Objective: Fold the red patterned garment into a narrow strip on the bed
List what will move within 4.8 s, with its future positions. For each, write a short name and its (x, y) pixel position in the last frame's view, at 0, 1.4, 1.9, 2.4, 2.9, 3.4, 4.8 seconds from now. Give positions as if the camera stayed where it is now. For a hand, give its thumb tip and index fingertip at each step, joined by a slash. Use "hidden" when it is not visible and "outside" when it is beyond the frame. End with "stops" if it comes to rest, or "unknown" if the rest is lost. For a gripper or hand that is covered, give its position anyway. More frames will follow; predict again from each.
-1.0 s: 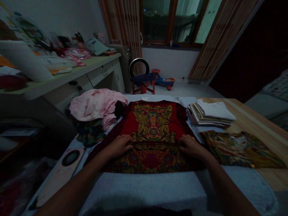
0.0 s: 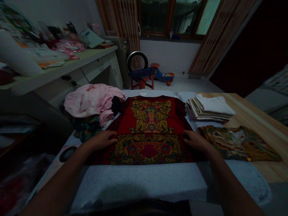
left hand: (118, 140)/(116, 140) (114, 132)/(113, 133) (115, 131)/(114, 132) (136, 146)/(137, 136) (132, 147)/(132, 133) (128, 148)/(129, 137) (113, 152)/(118, 145)
right hand: (185, 139)/(182, 138) (184, 132)/(182, 132) (185, 131)/(183, 132) (176, 137)/(175, 133) (176, 141)/(177, 132) (181, 143)/(182, 135) (187, 156)/(181, 153)

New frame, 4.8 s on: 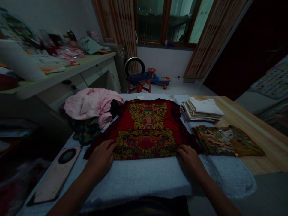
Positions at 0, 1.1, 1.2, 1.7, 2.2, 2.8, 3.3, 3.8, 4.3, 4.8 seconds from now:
red garment with gold pattern: (147, 125) (148, 125) (148, 125) (147, 126) (148, 126) (148, 130) (148, 134) stops
left hand: (112, 152)/(117, 146) (111, 152)/(114, 147) (110, 153)/(114, 146) (109, 154)/(113, 148) (105, 152)/(110, 146) (99, 165)/(103, 157) (95, 174)/(101, 167) (121, 160)/(128, 155) (189, 168)/(191, 153) (192, 165)/(193, 150)
right hand: (183, 154)/(176, 151) (182, 151)/(179, 149) (184, 150)/(179, 146) (182, 150)/(180, 148) (189, 150)/(181, 146) (193, 157)/(184, 153) (194, 166)/(186, 162) (200, 153)/(196, 150) (199, 146)/(197, 144) (197, 152)/(192, 146)

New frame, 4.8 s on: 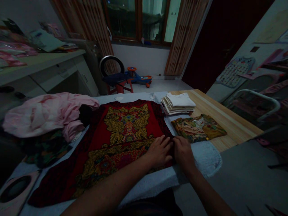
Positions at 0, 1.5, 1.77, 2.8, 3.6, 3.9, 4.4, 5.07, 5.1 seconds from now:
left hand: (172, 157)/(173, 143) (157, 160)/(156, 144) (144, 158)/(144, 142) (83, 136)/(83, 134) (81, 141)/(89, 138) (68, 153)/(67, 156) (67, 156)/(65, 157) (63, 158)/(64, 159) (63, 157)/(64, 158)
right hand: (176, 144)/(172, 140) (160, 141)/(161, 133) (159, 140)/(164, 130) (140, 127)/(141, 121) stops

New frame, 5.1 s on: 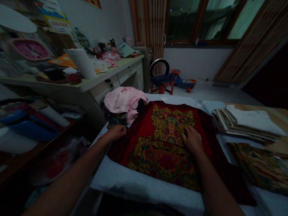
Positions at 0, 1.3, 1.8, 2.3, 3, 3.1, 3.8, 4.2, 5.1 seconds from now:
left hand: (124, 133)/(124, 134) (120, 138)/(122, 132) (121, 143)/(117, 139) (121, 143)/(121, 139) (128, 145)/(129, 143) (131, 147)/(132, 142) (120, 137)/(119, 134) (119, 137)/(120, 134) (138, 152)/(137, 139)
right hand: (183, 133)/(185, 128) (175, 136)/(174, 131) (175, 136)/(174, 131) (175, 136)/(174, 131) (175, 136)/(174, 131) (176, 136)/(174, 131) (176, 136)/(174, 131) (176, 136)/(174, 131) (178, 136)/(175, 131)

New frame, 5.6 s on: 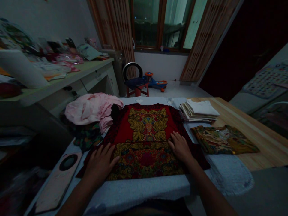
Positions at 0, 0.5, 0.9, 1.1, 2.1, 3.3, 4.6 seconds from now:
left hand: (117, 156)/(114, 147) (148, 147)/(149, 136) (153, 133)/(154, 127) (151, 132)/(151, 124) (153, 129)/(155, 128) (153, 128)/(150, 121) (148, 110)/(149, 109)
right hand: (169, 141)/(170, 135) (160, 134)/(162, 127) (158, 124)/(157, 122) (159, 124)/(158, 119) (164, 121)/(163, 122) (155, 120)/(157, 115) (158, 119)/(158, 115)

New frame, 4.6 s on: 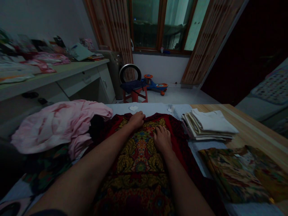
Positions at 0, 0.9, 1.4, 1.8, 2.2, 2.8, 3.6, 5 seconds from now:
left hand: (142, 121)/(144, 120) (146, 123)/(144, 123) (145, 121)/(145, 121) (145, 119)/(145, 118) (145, 122)/(144, 121) (135, 123)/(135, 119) (137, 119)/(137, 118) (129, 122)/(132, 121)

